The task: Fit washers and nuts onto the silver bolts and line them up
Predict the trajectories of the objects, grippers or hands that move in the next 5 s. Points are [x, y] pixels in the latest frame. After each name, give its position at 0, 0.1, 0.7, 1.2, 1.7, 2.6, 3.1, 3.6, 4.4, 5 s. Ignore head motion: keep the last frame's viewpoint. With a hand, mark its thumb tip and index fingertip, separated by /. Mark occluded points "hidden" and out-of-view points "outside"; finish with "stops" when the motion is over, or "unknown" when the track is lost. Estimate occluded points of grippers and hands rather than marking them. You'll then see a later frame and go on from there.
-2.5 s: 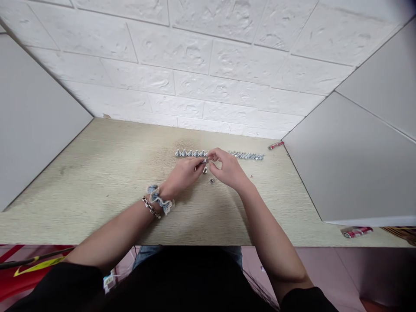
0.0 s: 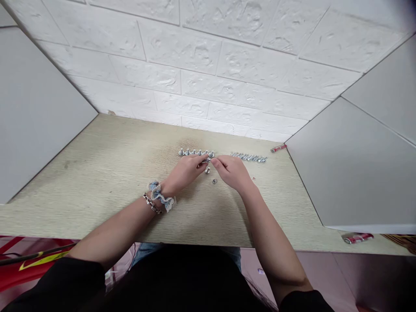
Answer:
right hand: [211, 161]/[217, 172] [212, 163]/[212, 164] [211, 159]/[216, 173] [210, 164]/[208, 162] [213, 165]/[208, 159] [212, 165]/[208, 159] [211, 166]/[208, 162] [209, 165]/[210, 168] [210, 165]/[209, 161] [210, 166]/[207, 160]

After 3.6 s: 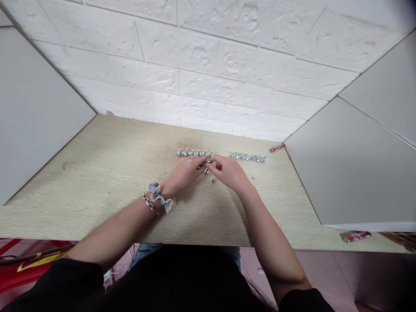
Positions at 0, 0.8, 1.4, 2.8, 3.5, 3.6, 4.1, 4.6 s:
right hand: [208, 165]/[209, 168] [209, 165]/[208, 161] stops

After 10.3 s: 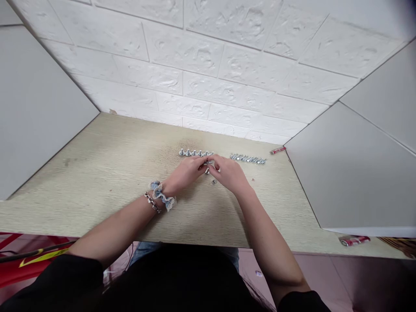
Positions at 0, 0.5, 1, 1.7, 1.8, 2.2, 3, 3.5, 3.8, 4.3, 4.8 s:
right hand: [210, 167]/[207, 161] [210, 166]/[207, 161] [211, 166]/[207, 161] [212, 166]/[207, 161] [212, 166]/[208, 162] [210, 166]/[206, 161] [209, 162]/[209, 168] [212, 157]/[213, 168] [212, 157]/[214, 169] [211, 162]/[208, 165] [211, 160]/[212, 167]

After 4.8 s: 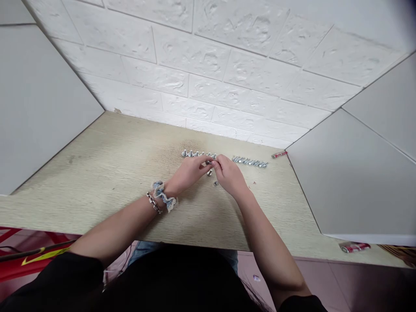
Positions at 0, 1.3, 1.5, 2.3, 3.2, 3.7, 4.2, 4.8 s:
silver bolt: [211, 162] [210, 161] [209, 162] [210, 162] [223, 158] [220, 159] stops
left hand: [213, 165]/[214, 164] [211, 165]/[212, 163] [211, 165]/[212, 163] [211, 165]/[212, 164] [212, 165]/[214, 161] [212, 167]/[212, 170] stops
right hand: [214, 161]/[214, 168] [214, 165]/[209, 163] [210, 164]/[214, 168] [213, 162]/[213, 168] [228, 157]/[226, 158] [224, 159]/[222, 159] [225, 158]/[223, 158] [224, 156]/[221, 158]

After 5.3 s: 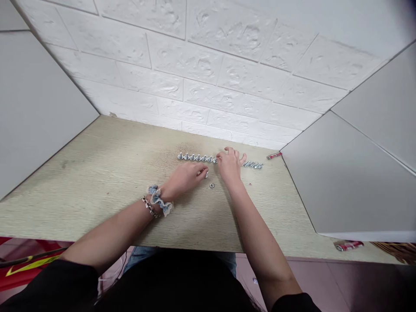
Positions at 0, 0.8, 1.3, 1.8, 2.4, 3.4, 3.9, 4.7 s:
silver bolt: [206, 175] [206, 175] [208, 169] [210, 162] [206, 160] stops
silver washer: hidden hidden hidden [232, 179] [233, 178] [213, 158] [210, 158] [210, 160]
left hand: [208, 170]/[206, 176] [205, 170]/[203, 176] [209, 174]/[207, 177] [212, 168]/[212, 170] [207, 162]/[206, 168] [209, 165]/[207, 171] [209, 165]/[208, 170] [211, 165]/[211, 159]
right hand: [219, 158]/[216, 159] [215, 158]/[214, 158] [210, 169]/[209, 172] [219, 159]/[216, 159] [235, 181]/[235, 180] [215, 159]/[211, 158] [212, 160]/[208, 158] [212, 163]/[205, 159]

